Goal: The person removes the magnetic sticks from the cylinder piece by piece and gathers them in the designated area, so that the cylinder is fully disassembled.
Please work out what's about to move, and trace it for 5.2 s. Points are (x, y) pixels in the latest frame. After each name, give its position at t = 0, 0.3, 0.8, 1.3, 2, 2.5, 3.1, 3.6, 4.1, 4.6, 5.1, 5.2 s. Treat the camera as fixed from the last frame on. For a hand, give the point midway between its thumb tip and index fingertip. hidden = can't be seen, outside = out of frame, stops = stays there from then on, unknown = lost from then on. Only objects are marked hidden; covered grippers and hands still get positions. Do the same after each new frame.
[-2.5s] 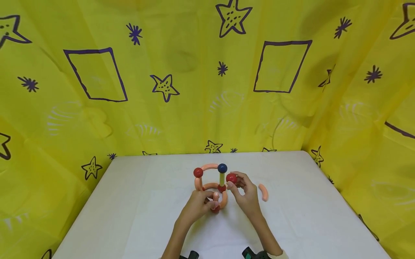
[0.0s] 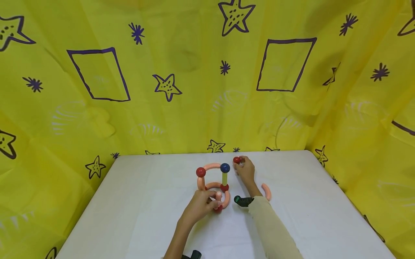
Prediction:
right hand: (240, 161) (241, 161) (244, 160) (249, 158) (224, 191) (222, 199) (223, 198) (224, 196) stops

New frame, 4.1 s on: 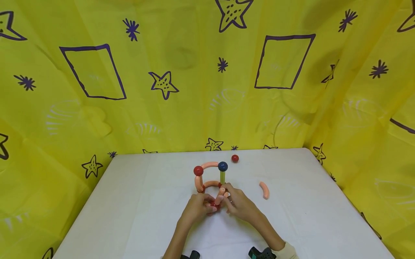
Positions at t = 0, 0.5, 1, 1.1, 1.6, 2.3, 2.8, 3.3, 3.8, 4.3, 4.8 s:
straight peach magnetic stick: (220, 196) (220, 194) (220, 194) (220, 194) (224, 191) (252, 186) (283, 188) (289, 199) stops
right hand: (223, 195) (224, 194) (223, 194) (224, 193) (227, 192) (254, 182) (283, 182) (289, 193) (289, 196) stops

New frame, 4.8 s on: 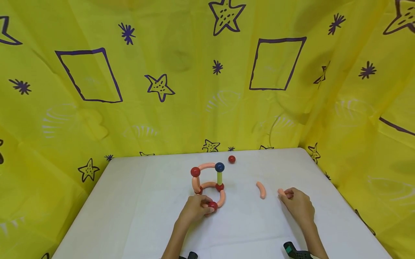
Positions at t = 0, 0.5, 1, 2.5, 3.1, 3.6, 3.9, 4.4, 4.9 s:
curved peach magnetic stick: (195, 184) (195, 184) (195, 184) (195, 184) (196, 185) (197, 188) (199, 191) (201, 194) (207, 195)
left hand: (216, 208) (216, 208) (216, 208) (193, 176) (198, 176) (199, 178) (200, 180) (202, 182) (207, 187)
right hand: (286, 195) (285, 194) (286, 187) (224, 195) (216, 199) (218, 206) (220, 200) (222, 199) (226, 199)

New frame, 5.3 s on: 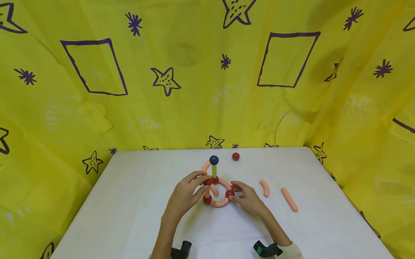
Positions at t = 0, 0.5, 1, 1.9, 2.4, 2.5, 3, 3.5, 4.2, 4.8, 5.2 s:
curved peach magnetic stick: (215, 190) (216, 188) (217, 188) (217, 189) (216, 188) (217, 188) (217, 188) (218, 188) (242, 182) (264, 182) (269, 182)
right hand: (233, 190) (235, 189) (226, 186) (217, 186) (216, 186) (216, 186) (215, 186) (216, 186) (241, 176) (265, 177) (271, 178)

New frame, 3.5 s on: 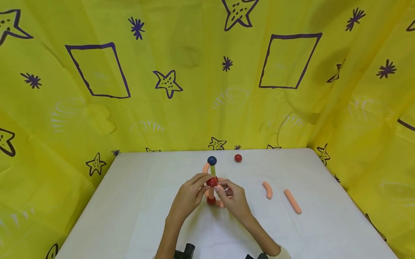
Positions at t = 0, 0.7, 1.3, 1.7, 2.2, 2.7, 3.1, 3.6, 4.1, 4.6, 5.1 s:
curved peach magnetic stick: (220, 190) (245, 184) (267, 184) (272, 184) (270, 186) stops
right hand: (219, 188) (244, 178) (268, 179) (273, 180) (273, 183) (272, 182) (270, 182) (267, 184) (268, 184) (260, 178) (226, 189)

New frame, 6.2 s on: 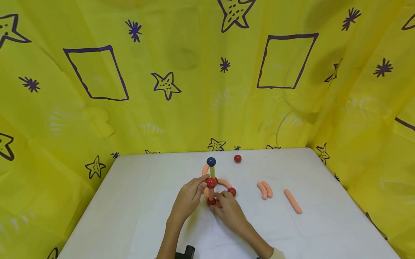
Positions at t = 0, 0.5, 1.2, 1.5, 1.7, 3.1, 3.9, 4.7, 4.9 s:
left hand: (211, 181) (210, 180) (215, 188) (217, 190) stops
right hand: (214, 202) (214, 208) (219, 211) (221, 211) (221, 204) (221, 208) (223, 190) stops

